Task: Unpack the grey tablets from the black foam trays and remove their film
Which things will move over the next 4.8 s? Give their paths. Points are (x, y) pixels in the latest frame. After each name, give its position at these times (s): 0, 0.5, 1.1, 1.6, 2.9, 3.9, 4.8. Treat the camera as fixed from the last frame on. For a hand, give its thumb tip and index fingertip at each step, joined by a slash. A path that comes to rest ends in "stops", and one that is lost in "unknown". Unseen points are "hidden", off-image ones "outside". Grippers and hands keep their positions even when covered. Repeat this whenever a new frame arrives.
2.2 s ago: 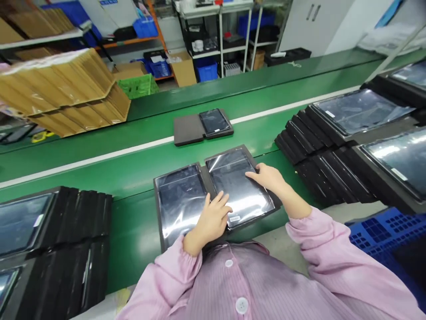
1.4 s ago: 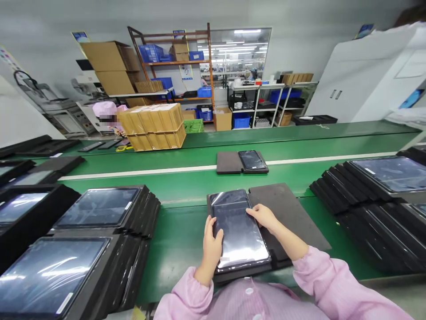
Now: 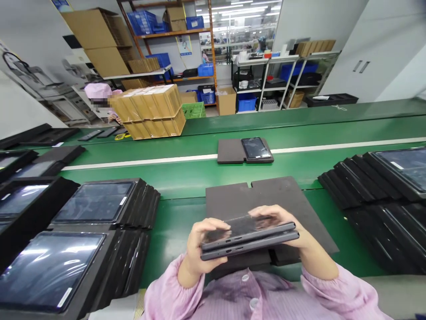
grey tablet in clear film: (248, 233) (246, 238) (239, 232) (239, 231) (240, 236) (242, 235) (251, 233)
grey tablet in clear film: (251, 244) (253, 235) (245, 231) (244, 230) (245, 235) (248, 233) (259, 234)
left hand: (227, 258)/(217, 230) (227, 192)/(221, 185) (228, 185)/(226, 180) (229, 185)/(226, 179) (231, 190)/(226, 179) unknown
right hand: (265, 239)/(256, 219) (239, 225)/(232, 203) (232, 186)/(229, 180) (230, 185)/(230, 179) (232, 192)/(229, 179) (246, 224)/(240, 205) (244, 179)/(229, 168)

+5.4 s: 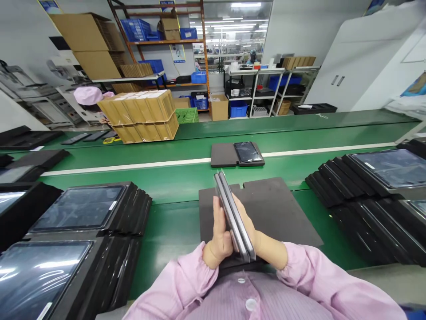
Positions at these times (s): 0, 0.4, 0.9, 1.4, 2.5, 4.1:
grey tablet in clear film: (232, 218) (245, 243) (252, 249) (242, 234) hidden (241, 205)
grey tablet in clear film: (238, 216) (252, 242) (260, 250) (258, 235) (236, 215) (283, 207)
right hand: (233, 229)/(227, 199) (238, 194)/(231, 183) (244, 200)/(238, 186) (248, 215)/(249, 217) (232, 257)/(242, 268) unknown

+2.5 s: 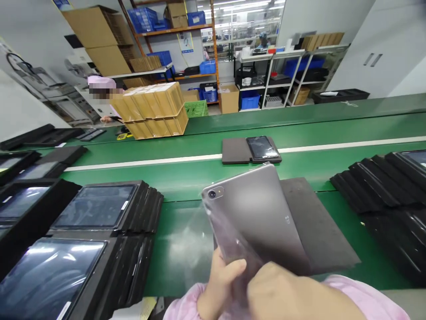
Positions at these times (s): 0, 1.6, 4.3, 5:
grey tablet in clear film: (256, 227) (318, 222) hidden hidden
left hand: (246, 262)/(242, 244) (244, 251)/(246, 236) (224, 217)/(215, 210) (228, 277)/(234, 283)

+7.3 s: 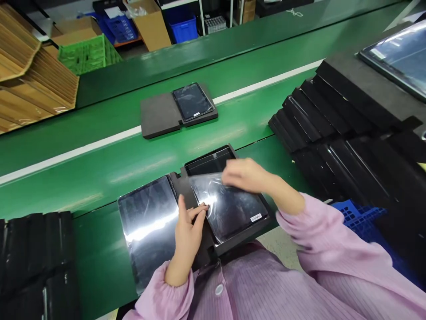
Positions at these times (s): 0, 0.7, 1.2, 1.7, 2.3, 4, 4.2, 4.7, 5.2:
grey tablet in clear film: (228, 195) (228, 195) (228, 195) (221, 207) (166, 249) (122, 241) (158, 254) (126, 280) (118, 277)
grey tablet in clear film: (152, 231) (152, 231) (152, 231) (152, 231) hidden (112, 222) (171, 244) (132, 277) (120, 277)
left hand: (203, 211)/(191, 192) (188, 200)/(198, 181) (200, 223)/(215, 213) (175, 251)/(182, 226) (143, 259)/(134, 240) (60, 267)/(94, 248) (123, 210)/(136, 203) (94, 217)/(96, 198) (97, 216)/(95, 199)
right hand: (226, 180)/(226, 186) (238, 193)/(236, 192) (242, 162)/(246, 171) (225, 197)/(227, 178) (148, 238)/(161, 233) (157, 254)/(159, 227) (140, 268)/(140, 229) (99, 214)/(106, 194) (104, 212)/(103, 198)

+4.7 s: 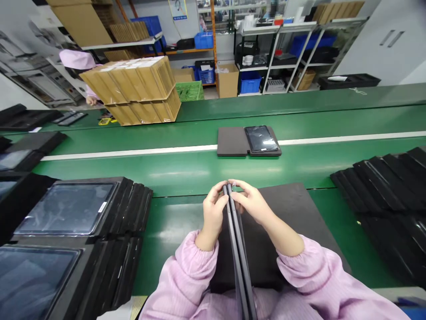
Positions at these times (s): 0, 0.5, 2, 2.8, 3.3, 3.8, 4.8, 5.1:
grey tablet in clear film: (236, 252) (238, 245) (242, 245) (245, 229) (252, 226) (258, 221) (233, 206) (257, 277)
grey tablet in clear film: (243, 251) (243, 244) (250, 247) (253, 230) (264, 225) (269, 217) (240, 208) (267, 280)
right hand: (229, 195)/(227, 183) (232, 195)/(229, 185) (255, 259)/(250, 235) (237, 184)/(228, 176) (258, 198)/(246, 188) (266, 229)/(249, 215) unknown

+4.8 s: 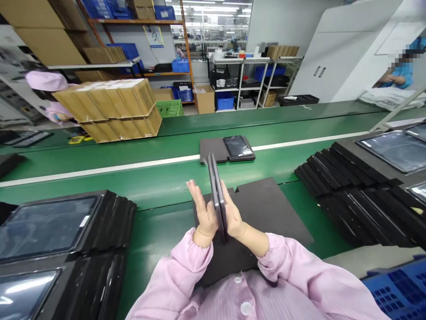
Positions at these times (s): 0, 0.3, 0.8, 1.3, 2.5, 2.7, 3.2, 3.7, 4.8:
grey tablet in clear film: (215, 197) (237, 248) (239, 244) (244, 243) (234, 263) (233, 266) (235, 268) (235, 272) (238, 280)
grey tablet in clear film: (220, 196) (244, 246) (245, 243) (249, 241) (263, 259) (265, 262) (265, 264) (257, 268) (263, 276)
left hand: (212, 201)/(200, 182) (218, 194)/(218, 182) (224, 201)/(225, 192) (226, 203)/(224, 192) (212, 233)/(211, 236) (211, 235)/(209, 239) (214, 235)/(212, 240) (217, 235)/(220, 239) (221, 238)/(225, 238)

